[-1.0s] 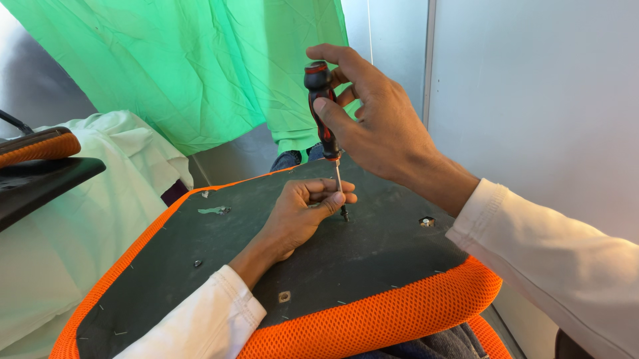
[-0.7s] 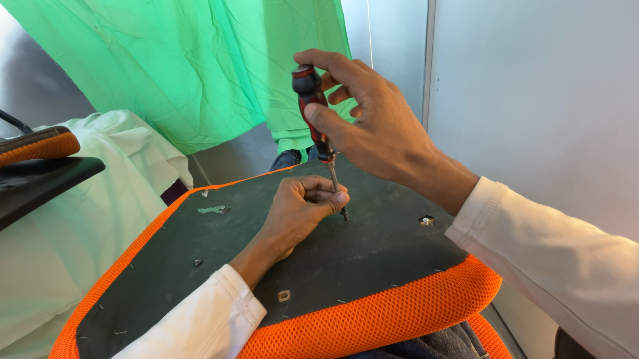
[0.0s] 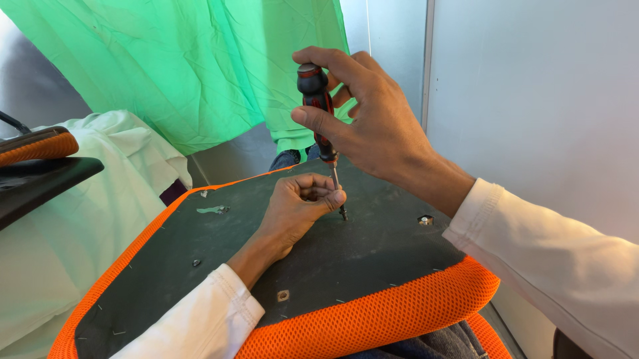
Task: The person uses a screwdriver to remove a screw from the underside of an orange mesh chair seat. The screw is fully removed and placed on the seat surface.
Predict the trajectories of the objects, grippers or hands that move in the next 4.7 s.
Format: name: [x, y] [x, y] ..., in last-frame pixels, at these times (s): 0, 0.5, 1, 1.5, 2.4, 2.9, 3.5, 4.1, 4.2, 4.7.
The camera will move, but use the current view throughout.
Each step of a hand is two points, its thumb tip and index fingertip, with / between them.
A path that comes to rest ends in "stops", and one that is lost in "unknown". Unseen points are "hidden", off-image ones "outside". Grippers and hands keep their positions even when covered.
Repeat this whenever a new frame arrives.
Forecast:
right hand: [299, 117]/[301, 60] [293, 122]/[296, 60] [300, 117]/[301, 63] [302, 108]/[292, 56] [296, 118]/[295, 58] [295, 118]/[299, 60] [284, 127]/[293, 61] [308, 115]/[305, 56] [312, 110]/[307, 48] [310, 110]/[306, 55]

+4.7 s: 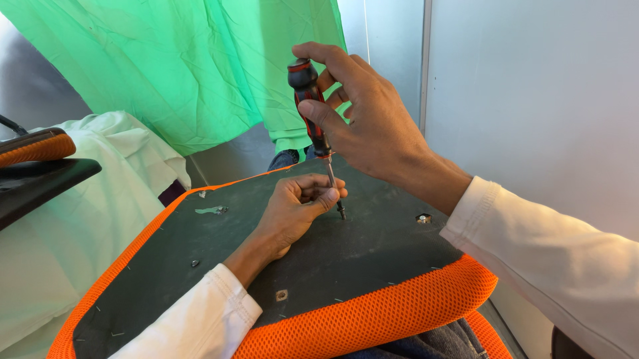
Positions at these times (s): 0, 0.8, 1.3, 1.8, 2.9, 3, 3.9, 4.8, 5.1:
red and black screwdriver: [316, 133] [316, 134] [315, 135] [315, 134] [315, 136] [314, 135] [325, 139] [309, 121] [310, 127]
small black screw: [341, 210] [342, 211] [342, 211] [343, 212] [342, 213] [343, 213] [351, 214] [277, 198] [246, 222]
left hand: [339, 192]/[343, 183] [338, 190]/[344, 185] [341, 193]/[350, 186] [343, 194]/[344, 191] [346, 197]/[341, 192] [345, 197]/[343, 192] [352, 221]/[357, 204] [277, 199]/[281, 184] [250, 216]/[256, 210]
right hand: [304, 110]/[299, 54] [309, 98]/[290, 49] [310, 110]/[294, 55] [305, 112]/[291, 49] [290, 128]/[291, 59] [292, 120]/[288, 52] [318, 107]/[298, 60] [322, 85]/[337, 38] [322, 91]/[334, 43]

